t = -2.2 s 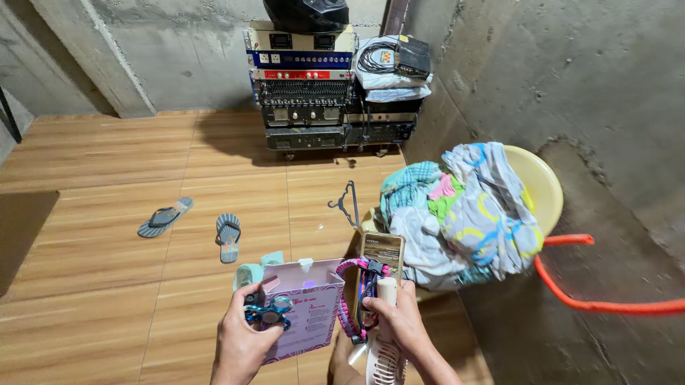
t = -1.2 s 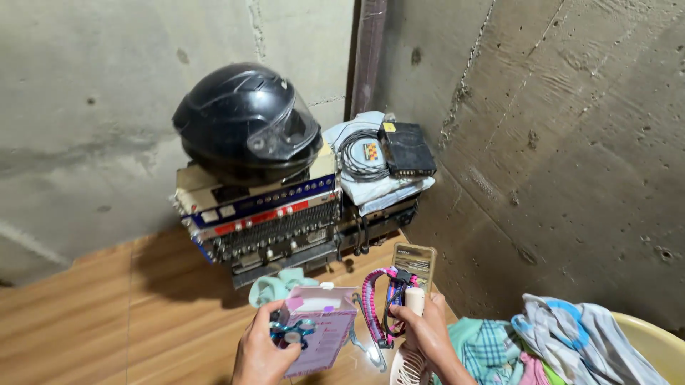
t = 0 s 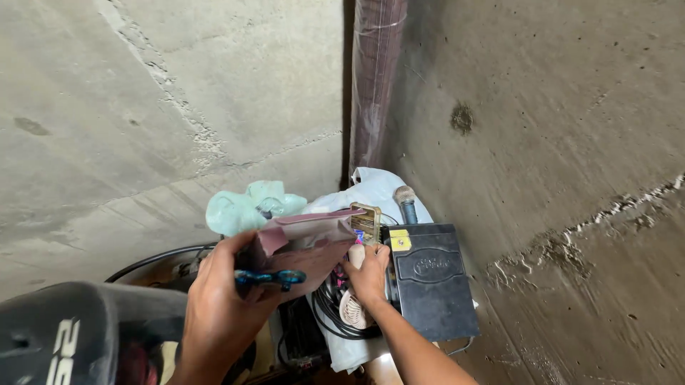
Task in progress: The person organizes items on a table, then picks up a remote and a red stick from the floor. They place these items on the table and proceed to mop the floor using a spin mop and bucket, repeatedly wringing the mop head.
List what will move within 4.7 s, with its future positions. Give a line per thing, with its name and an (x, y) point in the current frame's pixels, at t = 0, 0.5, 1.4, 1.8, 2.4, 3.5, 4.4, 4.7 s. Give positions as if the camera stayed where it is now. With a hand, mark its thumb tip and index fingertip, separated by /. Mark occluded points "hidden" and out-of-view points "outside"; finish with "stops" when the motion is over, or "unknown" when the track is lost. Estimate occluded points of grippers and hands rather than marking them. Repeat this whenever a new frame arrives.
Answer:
pink holographic box with fidget spinner and green cloth: (303, 251) (299, 255) (364, 294) (350, 310) (363, 318) (355, 304) (386, 256) (386, 263)
bundle of mini fan, pink strap and small case: (356, 262) (349, 268) (355, 292) stops
left hand: (281, 284)/(250, 233) (275, 273)/(253, 221) (357, 279)/(364, 248) (352, 272)/(361, 255) (369, 266)/(379, 255) (357, 266)/(364, 248) (371, 240)/(365, 232) (347, 278)/(341, 267)
right hand: (343, 262)/(360, 250) (332, 281)/(359, 248) (420, 297)/(427, 278) (369, 318)/(381, 285) (372, 322)/(385, 295) (344, 339)/(371, 312) (395, 277)/(417, 256) (391, 293)/(417, 269)

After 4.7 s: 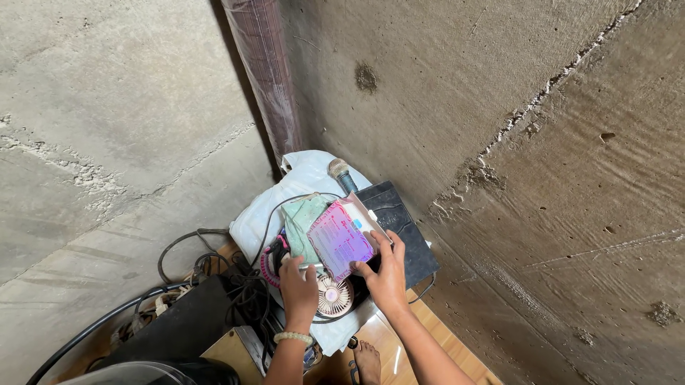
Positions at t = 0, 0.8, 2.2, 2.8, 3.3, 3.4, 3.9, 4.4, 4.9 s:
pink holographic box with fidget spinner and green cloth: (345, 235) (323, 214) hidden hidden hidden hidden hidden hidden hidden
left hand: (311, 265)/(302, 257) (402, 349)/(403, 337) outside outside outside outside outside outside outside
right hand: (357, 264)/(375, 232) (410, 358)/(429, 335) outside outside outside outside outside unknown

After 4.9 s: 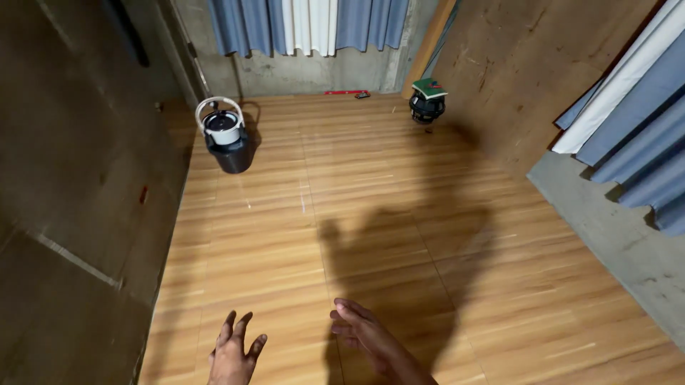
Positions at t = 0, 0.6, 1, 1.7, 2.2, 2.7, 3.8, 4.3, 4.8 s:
red stick: (346, 92) (346, 92) (346, 92) (346, 92) (346, 92) (346, 92) (346, 92) (320, 108) (326, 116)
black handheld game remote with red buttons: (363, 96) (363, 96) (363, 96) (363, 96) (363, 96) (363, 96) (363, 96) (351, 57) (351, 63)
left hand: (263, 336)/(247, 314) (306, 163)/(297, 149) (311, 106)/(304, 97) (321, 38)/(320, 31) (306, 37)/(305, 32) (324, 35)/(324, 34) (333, 62)/(331, 62) (344, 60)/(343, 59) (350, 62)/(350, 65)
right hand: (343, 307)/(337, 302) (346, 146)/(348, 150) (350, 86)/(352, 92) (345, 31)/(350, 42) (345, 25)/(349, 34) (350, 24)/(354, 32) (346, 50)/(347, 61) (348, 54)/(353, 63) (348, 58)/(352, 65)

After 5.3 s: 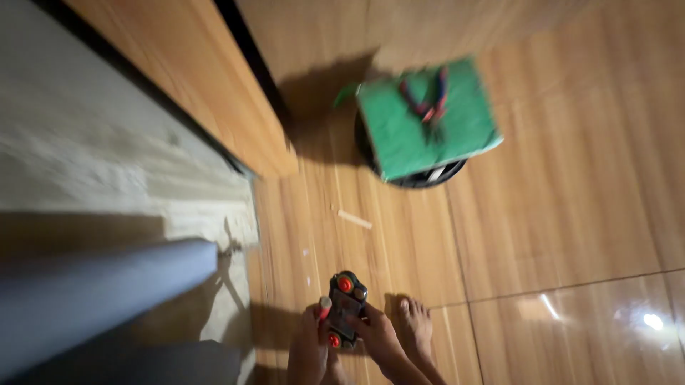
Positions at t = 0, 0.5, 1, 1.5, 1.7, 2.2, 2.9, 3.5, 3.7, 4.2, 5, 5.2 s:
red stick: (323, 310) (288, 291) (370, 210) (585, 134) (667, 108) outside outside outside outside outside hidden hidden
black handheld game remote with red buttons: (345, 310) (334, 277) (422, 218) (570, 213) (608, 200) outside outside outside outside outside outside outside
left hand: (325, 321)/(323, 308) (301, 280)/(298, 266) (398, 219)/(400, 192) (638, 130)/(642, 113) outside outside outside outside outside outside unknown
right hand: (349, 319)/(347, 307) (330, 300)/(337, 272) (476, 251)/(463, 232) outside/(677, 219) outside outside outside outside outside outside outside unknown

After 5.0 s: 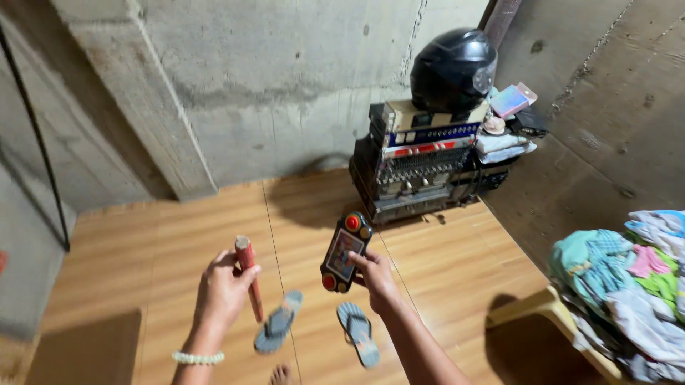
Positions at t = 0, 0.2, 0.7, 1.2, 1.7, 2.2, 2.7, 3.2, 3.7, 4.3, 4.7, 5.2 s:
red stick: (249, 278) (247, 184) (276, 59) (328, 25) (376, 73) (386, 46) (397, 48) stops
black handheld game remote with red buttons: (346, 252) (333, 203) (342, 135) (371, 99) (390, 107) (388, 111) (386, 107) (388, 110) (393, 117) (402, 118) (403, 110) (401, 119)
left hand: (257, 267)/(250, 259) (256, 193)/(248, 189) (274, 82)/(264, 74) (314, 57)/(309, 59) (363, 115)/(368, 121) (369, 106)/(372, 95) (384, 103)/(389, 99) (389, 112)/(391, 116) (390, 116)/(390, 117) (399, 120)/(396, 121) (403, 122)/(404, 115) (398, 127)/(403, 120)
right hand: (352, 255)/(347, 250) (338, 204)/(334, 203) (347, 137)/(346, 139) (375, 104)/(373, 109) (393, 114)/(393, 120) (392, 118)/(391, 125) (389, 114)/(388, 121) (393, 116)/(391, 123) (394, 110)/(398, 121) (396, 113)/(398, 122) stops

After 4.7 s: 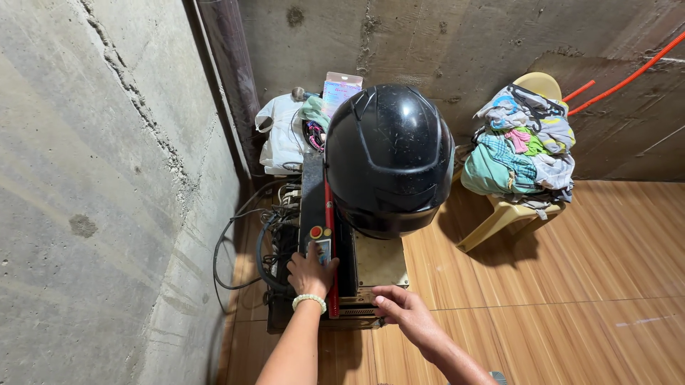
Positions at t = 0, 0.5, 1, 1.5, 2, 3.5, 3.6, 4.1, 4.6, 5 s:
black handheld game remote with red buttons: (321, 251) (320, 256) (321, 259) (313, 273) hidden hidden hidden hidden hidden hidden
left hand: (336, 261)/(312, 245) (323, 264)/(309, 246) (314, 255)/(301, 243) (473, 324)/(460, 291) (567, 293)/(550, 286) outside outside outside outside outside
right hand: (379, 298)/(373, 292) (386, 302)/(380, 295) (385, 302)/(379, 295) (444, 288)/(405, 293) (632, 290)/(575, 278) outside outside outside outside outside

